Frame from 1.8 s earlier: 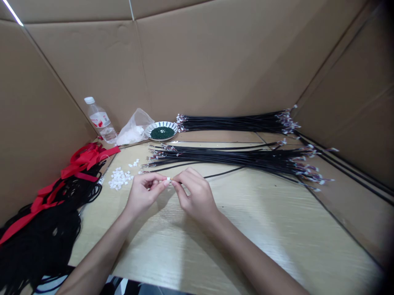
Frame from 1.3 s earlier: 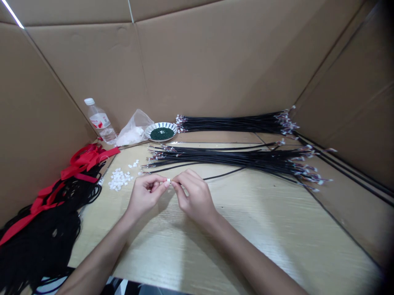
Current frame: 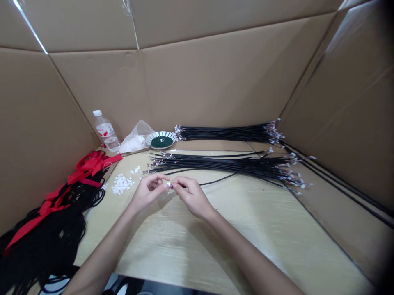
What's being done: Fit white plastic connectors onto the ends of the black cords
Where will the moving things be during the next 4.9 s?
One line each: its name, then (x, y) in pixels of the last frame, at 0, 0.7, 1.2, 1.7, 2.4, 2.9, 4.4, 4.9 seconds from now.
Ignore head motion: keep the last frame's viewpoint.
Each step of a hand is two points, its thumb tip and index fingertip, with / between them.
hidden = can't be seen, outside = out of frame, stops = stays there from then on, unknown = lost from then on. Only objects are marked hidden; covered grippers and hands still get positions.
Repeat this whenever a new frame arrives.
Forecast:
left hand: (171, 184)/(171, 182) (171, 184)/(173, 184) (169, 184)/(167, 189) (169, 179)/(166, 189) (169, 179)/(165, 188) stops
right hand: (173, 183)/(172, 192) (179, 186)/(171, 187) (178, 190)/(171, 188) (172, 193)/(169, 191) (169, 189)/(166, 187) stops

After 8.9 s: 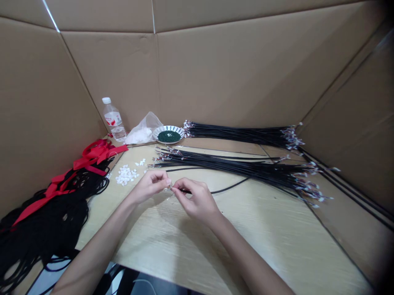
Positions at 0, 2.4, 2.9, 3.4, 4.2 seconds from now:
black cord with wire ends: (234, 186) (217, 184) (218, 183) (219, 181) (234, 181)
small white plastic connector: (169, 181) (161, 172) (161, 172) (161, 173) (166, 179)
left hand: (173, 180)/(164, 188) (164, 172)/(159, 180) (163, 171)/(159, 179) (163, 170)/(160, 178) (169, 174)/(163, 185)

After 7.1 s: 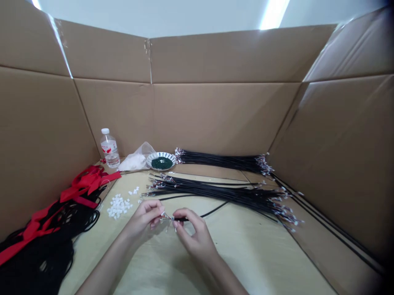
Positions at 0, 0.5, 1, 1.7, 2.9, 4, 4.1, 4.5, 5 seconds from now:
left hand: (166, 208)/(160, 218) (166, 216)/(164, 223) (167, 223)/(166, 227) (168, 225)/(167, 229) (171, 231)/(168, 234) (171, 233)/(168, 232) (171, 232)/(168, 232) (172, 232)/(168, 232) (172, 226)/(167, 227)
right hand: (176, 222)/(173, 220) (177, 221)/(175, 223) (178, 219)/(176, 221) (179, 219)/(178, 221) (178, 220)/(178, 225) (179, 218)/(178, 221) (179, 218)/(178, 221) (179, 218)/(177, 221) (182, 215)/(175, 207)

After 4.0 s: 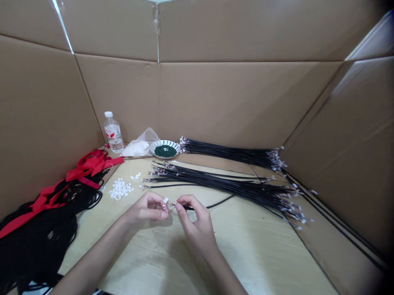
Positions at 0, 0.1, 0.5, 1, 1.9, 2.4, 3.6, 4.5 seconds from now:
left hand: (169, 217)/(166, 216) (169, 216)/(165, 216) (169, 216)/(166, 216) (170, 210)/(165, 211) (172, 209)/(172, 215) (172, 201)/(170, 206) stops
right hand: (178, 204)/(176, 206) (178, 204)/(176, 206) (178, 204)/(175, 206) (181, 201)/(174, 193) (182, 199)/(179, 200) (179, 203)/(172, 204) (176, 203)/(174, 209) (178, 204)/(176, 210)

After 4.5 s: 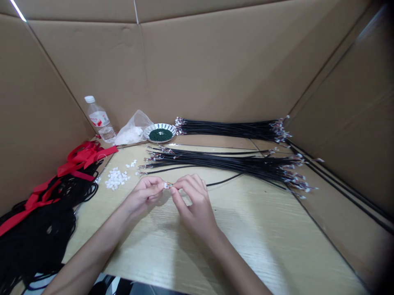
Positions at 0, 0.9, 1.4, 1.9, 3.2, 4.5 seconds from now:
left hand: (166, 184)/(163, 191) (169, 186)/(166, 193) (170, 187)/(168, 193) (170, 186)/(169, 192) (167, 184)/(167, 183) (171, 186)/(169, 188)

